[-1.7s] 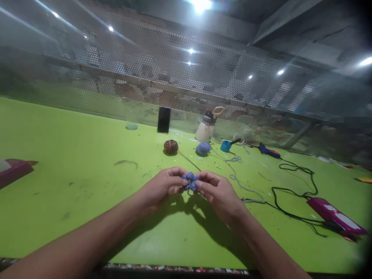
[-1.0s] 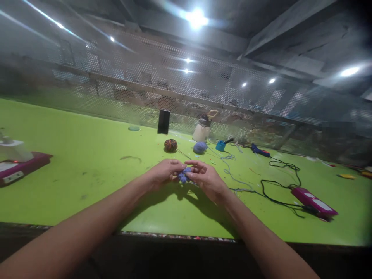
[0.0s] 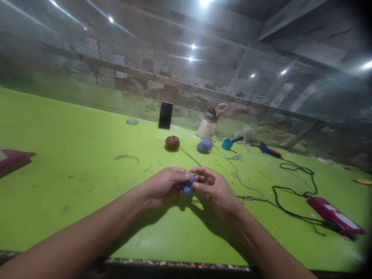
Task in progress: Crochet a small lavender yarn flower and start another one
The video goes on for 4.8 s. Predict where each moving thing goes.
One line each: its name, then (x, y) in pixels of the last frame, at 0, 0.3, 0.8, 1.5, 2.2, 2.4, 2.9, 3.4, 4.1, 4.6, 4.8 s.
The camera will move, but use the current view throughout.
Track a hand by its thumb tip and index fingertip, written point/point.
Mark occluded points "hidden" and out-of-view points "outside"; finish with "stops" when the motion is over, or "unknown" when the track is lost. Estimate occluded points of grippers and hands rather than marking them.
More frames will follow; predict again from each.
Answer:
lavender crocheted flower: (187, 185) (186, 181) (191, 179) (191, 176) (194, 178) (196, 179) (192, 177) (189, 176) (180, 167) (181, 165) (183, 165)
left hand: (197, 176)/(197, 181) (192, 171)/(192, 176) (192, 169)/(193, 175) (193, 171)/(188, 174) (196, 173)/(194, 175) (198, 172)/(197, 176) (196, 183)/(194, 172) (191, 179)/(191, 167) (183, 167)/(180, 158) (178, 166)/(181, 158) (182, 165)/(183, 160)
right hand: (190, 185)/(191, 173) (189, 183)/(191, 172) (192, 178)/(194, 167) (199, 173)/(196, 167) (198, 185)/(196, 169) (203, 186)/(197, 169) (198, 175)/(196, 168) (206, 165)/(205, 159) (220, 155)/(218, 152) (183, 168)/(183, 163) (186, 168)/(189, 165)

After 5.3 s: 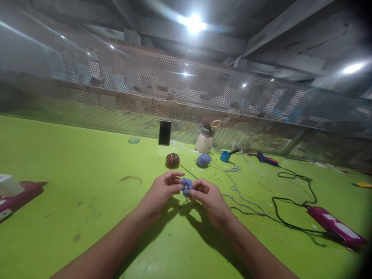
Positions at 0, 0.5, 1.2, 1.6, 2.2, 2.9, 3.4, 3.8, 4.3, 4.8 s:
lavender crocheted flower: (187, 187) (189, 193) (192, 203) (192, 202) (191, 193) (191, 197) stops
left hand: (187, 185)/(185, 175) (190, 187)/(188, 178) (194, 195)/(191, 189) (193, 194)/(191, 189) (195, 191)/(194, 192) stops
right hand: (187, 191)/(193, 190) (198, 186)/(198, 182) (196, 198)/(196, 190) (195, 196)/(197, 191) (199, 192)/(201, 192) (197, 192)/(198, 198) (196, 191)/(199, 198) (196, 192)/(200, 199) (197, 192)/(201, 200) (201, 191)/(201, 199)

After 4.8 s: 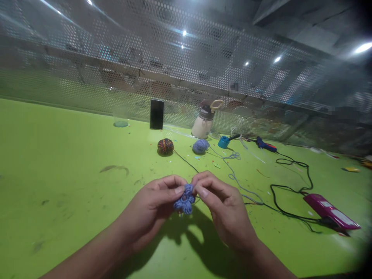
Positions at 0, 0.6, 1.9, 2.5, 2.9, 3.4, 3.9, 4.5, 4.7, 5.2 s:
lavender crocheted flower: (185, 199) (185, 199) (187, 204) (190, 205) (189, 205) (188, 203) (183, 193) (186, 205) (192, 208) (194, 214)
left hand: (189, 189)/(190, 192) (190, 190)/(190, 191) (193, 192)/(193, 198) (198, 197)/(197, 201) (196, 197)/(196, 199) (196, 196)/(194, 199) (189, 193)/(188, 195) (184, 203)/(191, 203) (182, 206)/(199, 210) (189, 212)/(204, 216)
right hand: (197, 188)/(196, 199) (194, 193)/(196, 201) (194, 196)/(197, 201) (195, 193)/(199, 200) (194, 192)/(198, 200) (195, 192)/(199, 199) (197, 203)/(190, 205) (199, 224)/(190, 218) (207, 219)/(196, 219) (212, 214)/(207, 215)

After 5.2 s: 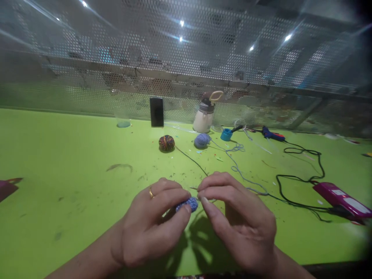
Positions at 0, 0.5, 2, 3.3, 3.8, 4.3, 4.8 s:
lavender crocheted flower: (188, 205) (191, 201) (191, 197) (187, 195) (185, 194) (185, 193) (183, 188)
left hand: (183, 203)/(196, 206) (182, 213)/(195, 218) (186, 199)/(194, 198) (191, 187)/(197, 188) (189, 186)/(196, 186) (189, 187)/(190, 185) (187, 181)/(189, 182)
right hand: (207, 204)/(199, 205) (205, 200)/(199, 205) (204, 200)/(200, 203) (191, 188)/(194, 192) (190, 187)/(193, 191) (204, 177)/(203, 179) (207, 187)/(208, 194)

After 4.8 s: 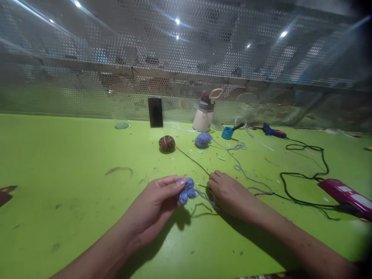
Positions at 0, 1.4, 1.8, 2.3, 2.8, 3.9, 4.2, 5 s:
lavender crocheted flower: (187, 191) (186, 191) (185, 191) (186, 186) (188, 207) (192, 214) (201, 216) (193, 214)
green-handled crochet hook: (208, 189) (207, 186) (206, 188) (200, 193) hidden (214, 207) (215, 202) (208, 207)
left hand: (190, 183)/(192, 185) (192, 183)/(192, 185) (196, 191)/(191, 186) (182, 196)/(196, 194) (192, 212)/(205, 210) (189, 196)/(201, 186) (202, 208)/(204, 195) (203, 210)/(202, 202)
right hand: (210, 188)/(212, 195) (218, 190)/(208, 193) (218, 191)/(210, 197) (204, 202)/(195, 198) (200, 222)/(192, 220) (203, 213)/(196, 216) (207, 207)/(205, 208) (203, 213)/(196, 212)

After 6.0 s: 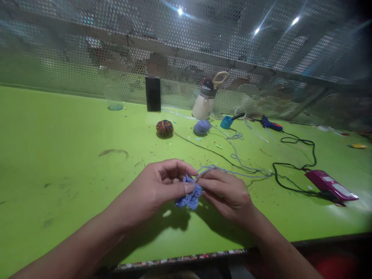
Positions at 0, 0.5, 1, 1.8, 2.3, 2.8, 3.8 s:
lavender crocheted flower: (189, 194) (195, 201) (192, 201) (191, 201) (190, 197) (189, 193) (190, 184)
green-handled crochet hook: (202, 191) (211, 192) (210, 193) (200, 186) (200, 182) (199, 178) (214, 179)
left hand: (201, 188)/(197, 177) (204, 196)/(204, 186) (201, 194)/(202, 187) (205, 198)/(202, 183) (203, 192)/(198, 178) (201, 188)/(195, 175) (200, 179)/(195, 172)
right hand: (199, 191)/(191, 189) (201, 189)/(190, 186) (197, 191)/(185, 189) (204, 182)/(190, 178) (208, 178)/(197, 175) (210, 179)/(200, 177) (201, 186)/(201, 188)

